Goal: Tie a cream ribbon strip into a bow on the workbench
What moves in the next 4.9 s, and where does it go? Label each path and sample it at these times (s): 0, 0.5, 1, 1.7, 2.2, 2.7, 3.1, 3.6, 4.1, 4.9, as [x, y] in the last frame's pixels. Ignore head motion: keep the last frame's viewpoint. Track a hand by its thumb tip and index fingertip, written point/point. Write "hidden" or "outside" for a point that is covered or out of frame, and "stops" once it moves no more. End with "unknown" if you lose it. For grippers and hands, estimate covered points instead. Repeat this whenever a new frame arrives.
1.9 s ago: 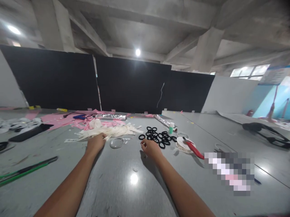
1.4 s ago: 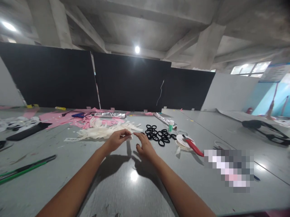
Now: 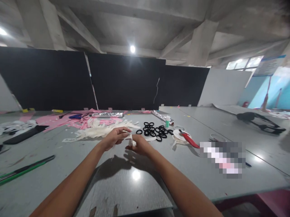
cream ribbon strip: [130, 138] [116, 138] [132, 136] [134, 135] [134, 137] [135, 127] [137, 131] [139, 139] [149, 123] [139, 140]
left hand: [129, 134]/[130, 132] [122, 129]/[123, 127] [132, 135]/[130, 143] [129, 134]/[128, 139] [131, 133]/[128, 139] [133, 133]/[134, 125] [138, 137]/[140, 135] [123, 155]/[121, 159] [145, 128]/[147, 132] [139, 136]/[138, 142]
right hand: [127, 147]/[125, 141] [137, 133]/[136, 135] [134, 138]/[132, 136] [162, 128]/[161, 133] unknown

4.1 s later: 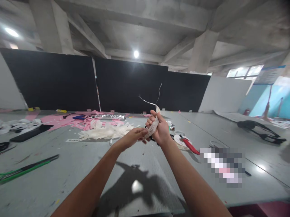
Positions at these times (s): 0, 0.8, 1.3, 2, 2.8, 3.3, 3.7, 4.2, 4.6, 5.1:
cream ribbon strip: [152, 128] [141, 143] [136, 139] [137, 140] [134, 131] [134, 132] [134, 134] [136, 134] [133, 134] [133, 133]
left hand: [148, 132]/[149, 136] [141, 140]/[140, 146] [134, 135]/[131, 143] [132, 139]/[132, 145] [122, 129]/[122, 133] [124, 130]/[126, 132] [125, 131]/[123, 135] [131, 133]/[132, 133] [128, 133]/[129, 133] [124, 138]/[126, 135]
right hand: [159, 112]/[152, 112] [151, 134]/[148, 130] [141, 136]/[140, 136] [143, 140]/[139, 136] [148, 132]/[147, 128] [146, 136]/[144, 130] [144, 135]/[141, 132] [143, 134]/[141, 134] [139, 137]/[137, 134] [143, 136]/[139, 131]

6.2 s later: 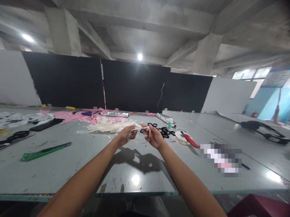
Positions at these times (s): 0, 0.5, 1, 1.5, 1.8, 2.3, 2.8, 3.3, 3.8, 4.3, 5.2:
cream ribbon strip: [139, 128] [138, 128] [139, 129] [138, 130] [139, 129] [141, 134] [139, 135] [139, 131] stops
left hand: [135, 125]/[134, 132] [131, 122]/[132, 128] [136, 125]/[136, 128] [138, 127]/[136, 128] [140, 135]/[141, 130] [142, 135]/[142, 127] [139, 135]/[140, 129] [135, 127]/[137, 128] [140, 130]/[140, 130] [138, 127]/[137, 129] [138, 128]/[136, 129]
right hand: [150, 125]/[144, 126] [146, 125]/[145, 128] [143, 128]/[144, 125] [141, 129]/[138, 130] [139, 131]/[137, 131] [142, 129]/[143, 129] [138, 135]/[140, 138] [142, 130]/[142, 134] [142, 130]/[142, 133] [145, 133]/[143, 126] [143, 129]/[143, 127]

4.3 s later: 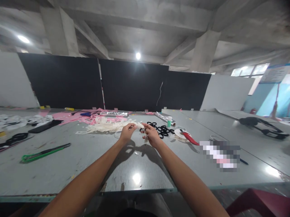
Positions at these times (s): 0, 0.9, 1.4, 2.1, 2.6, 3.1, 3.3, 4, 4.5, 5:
right hand: [144, 132]/[142, 124] [142, 128]/[142, 126] [140, 130]/[140, 127] [142, 127]/[143, 130] [141, 127]/[141, 131] [138, 131]/[139, 127] [138, 132]/[138, 127] [139, 130]/[140, 129] [139, 131]/[139, 127] [140, 129]/[140, 126]

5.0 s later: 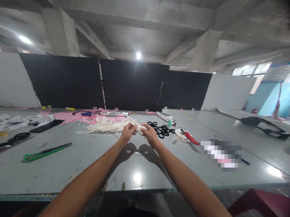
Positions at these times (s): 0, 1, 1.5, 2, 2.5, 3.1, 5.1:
right hand: [141, 129]/[141, 126] [142, 128]/[143, 125] [142, 128]/[142, 125] [145, 125]/[144, 127] [141, 129]/[141, 131] [141, 128]/[140, 128] [148, 125]/[146, 128]

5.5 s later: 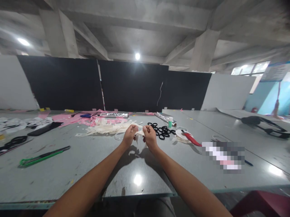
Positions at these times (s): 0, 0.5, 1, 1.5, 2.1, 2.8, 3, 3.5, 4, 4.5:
left hand: [138, 127]/[137, 130] [139, 128]/[136, 130] [136, 125]/[134, 128] [134, 125]/[132, 128] [132, 125]/[130, 127] [138, 129]/[138, 127] [139, 130]/[139, 126] [143, 134]/[142, 134] [142, 133]/[140, 132] [141, 131]/[137, 132]

